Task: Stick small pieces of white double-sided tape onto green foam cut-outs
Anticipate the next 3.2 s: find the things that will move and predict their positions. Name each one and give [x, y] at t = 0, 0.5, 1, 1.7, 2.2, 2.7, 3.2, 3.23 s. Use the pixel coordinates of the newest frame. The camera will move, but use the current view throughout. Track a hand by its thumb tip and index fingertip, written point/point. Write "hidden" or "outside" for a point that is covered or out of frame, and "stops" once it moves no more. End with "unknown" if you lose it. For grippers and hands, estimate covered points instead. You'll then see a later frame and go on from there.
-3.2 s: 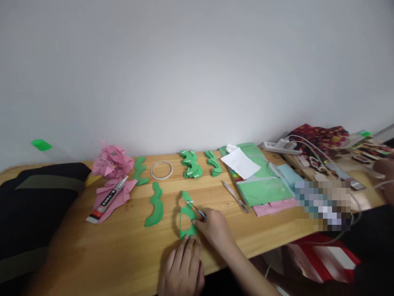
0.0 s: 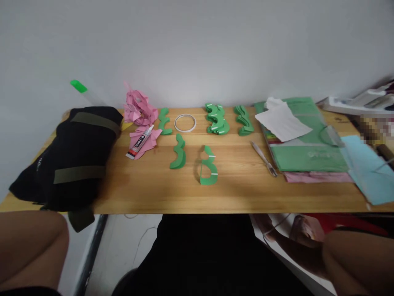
blue-handled thread snips: hidden hidden [270, 148] [232, 154] [228, 160] [245, 144] [251, 98] [247, 99]
green foam cut-out: [209, 167] [209, 167] [209, 167] [211, 172] [210, 172] [220, 168] [220, 128] [218, 128]

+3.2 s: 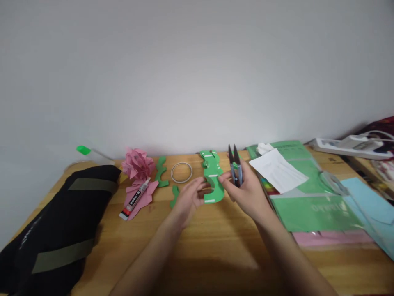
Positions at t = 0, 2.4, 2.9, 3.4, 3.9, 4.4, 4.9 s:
blue-handled thread snips: [236, 166] [234, 184] [235, 182] [218, 199] [218, 204] [224, 209] [228, 214]
green foam cut-out: [213, 183] [213, 167] stops
green foam cut-out: [175, 195] [175, 195] [175, 207] [173, 204] [196, 210] [199, 215] [203, 223]
right hand: [220, 177]/[224, 158] [222, 189]/[227, 178] [221, 185]/[228, 174] [206, 205]/[210, 190] [204, 213]/[211, 192] [209, 218]/[215, 198] [217, 222]/[219, 208]

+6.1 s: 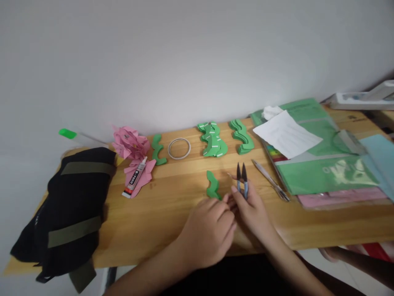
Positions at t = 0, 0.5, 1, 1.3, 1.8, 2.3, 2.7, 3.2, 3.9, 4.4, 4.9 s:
blue-handled thread snips: [242, 181] [235, 189] [230, 177] [227, 176] [227, 176] [227, 176] [236, 179] [234, 180] [248, 182] [247, 205] [227, 216]
green foam cut-out: [212, 186] [212, 195] [211, 195] [211, 194] [211, 195] [211, 196] [212, 197] [216, 198] [211, 201] stops
white double-sided tape roll: [179, 148] [179, 148] [179, 148] [179, 148] [179, 148] [179, 148] [179, 148] [179, 148] [196, 163] [205, 205] [190, 219]
left hand: [234, 221]/[232, 221] [207, 201]/[209, 193] [211, 202]/[215, 194] [211, 203]/[215, 195] [211, 203]/[216, 195] [214, 202]/[215, 188] [215, 201]/[217, 187] [213, 197]/[218, 184] [192, 175]/[191, 176] [209, 227]/[210, 227] [194, 245]/[197, 245]
right hand: [231, 184]/[231, 179] [225, 193]/[227, 185] [216, 184]/[222, 190] [213, 183]/[219, 190] [214, 183]/[219, 189] [214, 182]/[219, 188] [223, 183]/[225, 188] [223, 186]/[224, 191] [237, 184]/[227, 184] [232, 209]/[221, 196] [209, 233]/[210, 214]

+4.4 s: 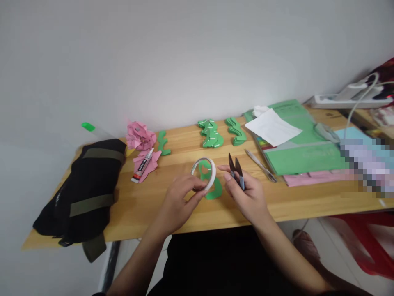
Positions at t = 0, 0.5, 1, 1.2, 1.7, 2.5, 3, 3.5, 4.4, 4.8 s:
blue-handled thread snips: [236, 172] [220, 179] [221, 181] [222, 180] [229, 183] [233, 177] [236, 175] [230, 182] [214, 194] [214, 194]
white double-sided tape roll: [203, 175] [191, 186] [190, 186] [191, 187] [199, 188] [202, 182] [195, 191] [193, 208] [191, 212] [191, 213]
left hand: [206, 190]/[207, 190] [194, 203]/[196, 205] [191, 205]/[196, 206] [192, 204]/[198, 204] [199, 206]/[205, 207] [203, 197]/[208, 199] [200, 198]/[204, 187] [199, 200]/[198, 198] [199, 203]/[198, 201] [200, 204]/[198, 202]
right hand: [224, 175]/[216, 169] [206, 191]/[207, 181] [202, 198]/[209, 185] [205, 197]/[212, 188] [211, 199]/[218, 189] [214, 185]/[214, 179] [221, 182]/[222, 188] [236, 176]/[223, 189] [215, 188]/[221, 211] [214, 189]/[222, 211]

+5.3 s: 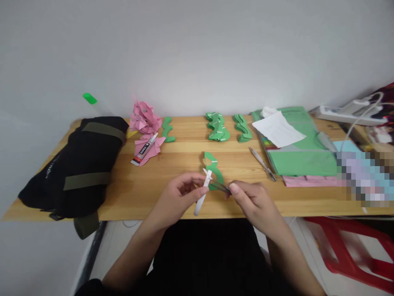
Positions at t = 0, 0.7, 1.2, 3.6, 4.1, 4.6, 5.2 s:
blue-handled thread snips: [222, 188] [209, 197] [227, 184] hidden hidden [332, 135] [245, 143]
white double-sided tape roll: [201, 196] [209, 182] [204, 185] hidden hidden [220, 145] [219, 141]
small white tape piece: [205, 172] [197, 184] [192, 177] hidden hidden [199, 130] [210, 123]
left hand: [210, 191]/[208, 183] [202, 175]/[210, 177] [209, 192]/[204, 170] unknown
right hand: [229, 184]/[229, 204] [214, 197]/[217, 205] [234, 184]/[237, 201] unknown

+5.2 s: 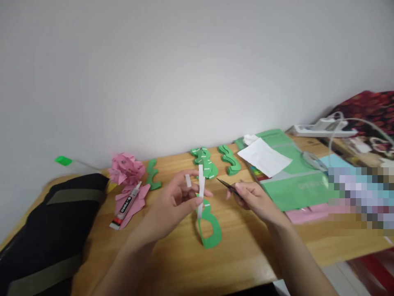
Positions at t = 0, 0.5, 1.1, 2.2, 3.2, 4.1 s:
blue-handled thread snips: [231, 189] [225, 197] [225, 199] [241, 195] [241, 189] [223, 199]
white double-sided tape roll: [201, 200] [205, 208] [208, 215] [208, 212] [207, 218] [202, 215]
small white tape piece: [188, 180] [198, 190] [203, 195] [201, 183] [200, 181] [190, 174]
small white tape piece: hidden hidden hidden [208, 169] [205, 166] [191, 158]
left hand: [205, 197]/[200, 177] [209, 211]/[211, 188] [211, 220]/[216, 196] [216, 215]/[208, 176] [217, 209]/[205, 171] [213, 197]/[192, 161]
right hand: [235, 184]/[227, 201] [230, 195]/[228, 212] [229, 197]/[231, 216] [250, 192]/[222, 201] [222, 197]/[226, 202] [225, 193]/[225, 214]

